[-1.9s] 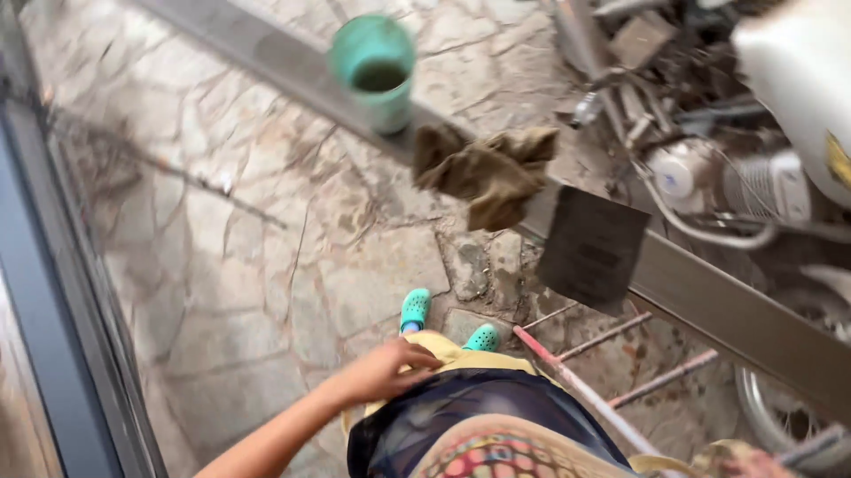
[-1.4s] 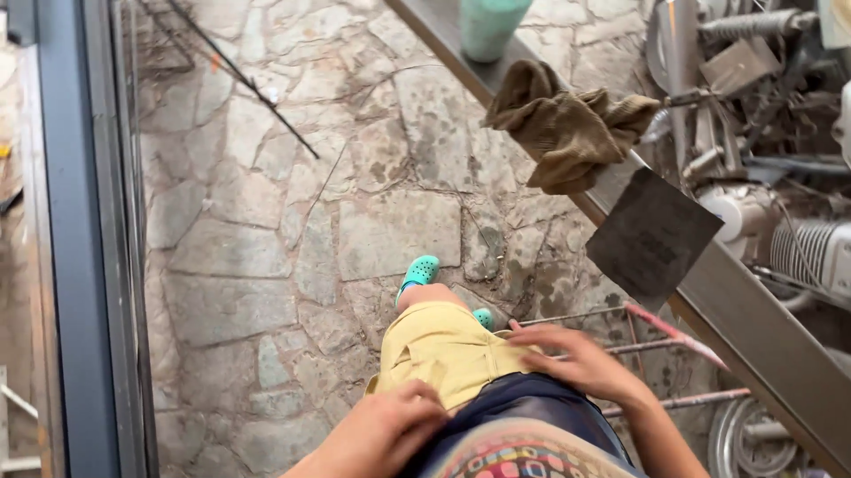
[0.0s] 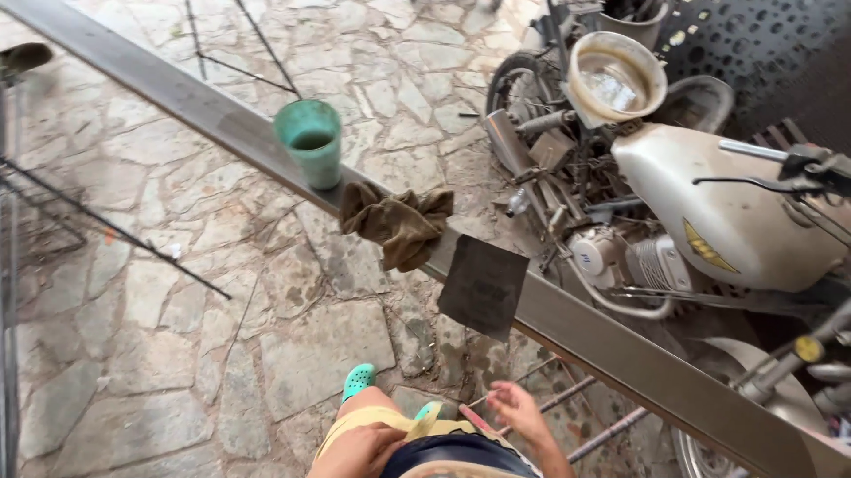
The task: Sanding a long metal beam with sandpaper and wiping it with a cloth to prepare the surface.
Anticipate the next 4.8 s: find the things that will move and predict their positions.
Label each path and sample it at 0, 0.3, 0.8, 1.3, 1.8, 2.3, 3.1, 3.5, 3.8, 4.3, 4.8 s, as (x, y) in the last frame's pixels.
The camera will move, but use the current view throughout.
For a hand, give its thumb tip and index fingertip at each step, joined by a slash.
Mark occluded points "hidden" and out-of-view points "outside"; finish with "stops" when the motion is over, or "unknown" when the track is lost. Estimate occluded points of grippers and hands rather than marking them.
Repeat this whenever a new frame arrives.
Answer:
dark sandpaper sheet: (483, 285) (483, 285) (483, 285) (483, 285) (597, 351) (617, 372) (522, 292) (460, 286) (472, 274) (484, 256) (498, 275)
left hand: (408, 443)/(408, 448) (418, 428)/(419, 429) (430, 407)/(427, 410) (376, 293)/(379, 293) (347, 346)/(340, 338) (335, 321)/(339, 300) (448, 218)/(459, 207) (444, 213)/(447, 201) (440, 206)/(445, 200) (437, 205)/(442, 202) (433, 203)/(438, 196)
right hand: (489, 398)/(490, 387) (522, 475)/(508, 471) outside (533, 424)/(546, 404) (516, 333)/(585, 308) (556, 342)/(633, 338) (456, 260)/(516, 248) (367, 299)/(436, 249) (392, 289)/(455, 237) (419, 263)/(479, 219) (423, 281)/(486, 238)

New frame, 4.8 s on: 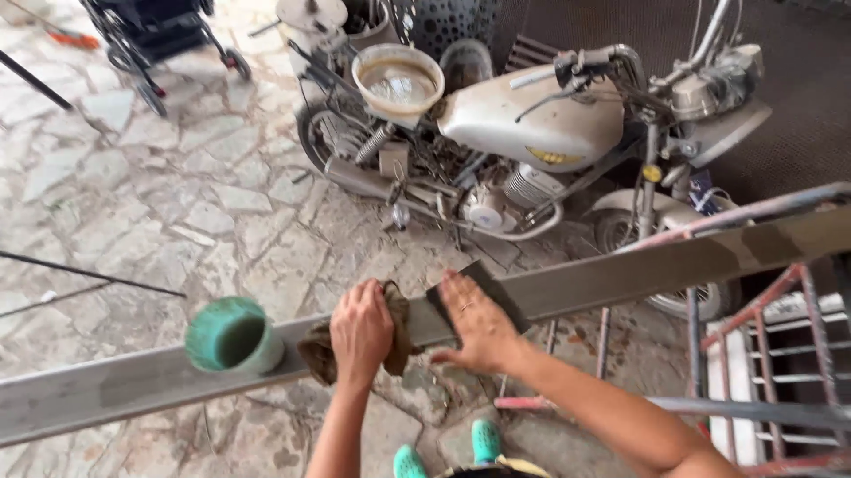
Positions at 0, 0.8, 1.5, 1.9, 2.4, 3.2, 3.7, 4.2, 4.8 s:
dark sandpaper sheet: (476, 303) (492, 320) (531, 310) (439, 337) (439, 309) (437, 334) (490, 341) (553, 302) (490, 319)
crumpled brown cloth: (355, 339) (357, 339) (354, 346) (323, 354) stops
left hand: (379, 292)/(376, 282) (397, 300)/(390, 278) (420, 324)/(397, 289) (347, 318)/(335, 307) (349, 314)/(333, 307) (358, 318)/(341, 303) stops
right hand: (427, 359)/(441, 281) (449, 376)/(462, 290) (483, 357)/(508, 277) (413, 423)/(401, 322) (392, 379)/(399, 289) (389, 406)/(406, 308) (444, 407)/(459, 313) (505, 338)/(538, 269) (450, 373)/(467, 287)

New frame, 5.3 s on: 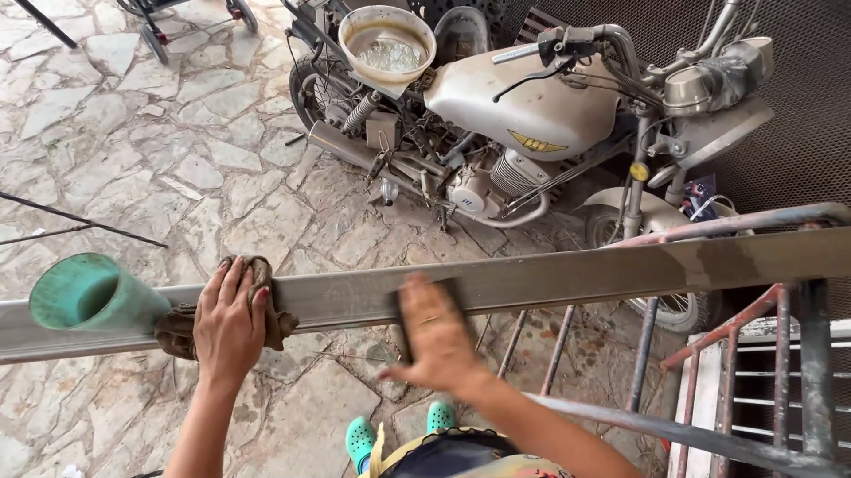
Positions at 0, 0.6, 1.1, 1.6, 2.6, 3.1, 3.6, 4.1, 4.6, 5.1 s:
dark sandpaper sheet: (432, 317) (615, 304) (653, 337) (693, 371) (314, 282) (73, 290) (29, 304) (48, 285) (56, 294) (74, 293)
crumpled brown cloth: (226, 315) (245, 319) (519, 268) (433, 287) (319, 311) (302, 304) (297, 302) stops
left hand: (265, 291)/(249, 269) (300, 288)/(293, 267) (600, 297)/(594, 267) (425, 294)/(438, 285) (320, 292)/(308, 279) (315, 310)/(304, 287) stops
right hand: (376, 383)/(400, 290) (620, 313)/(607, 274) unknown

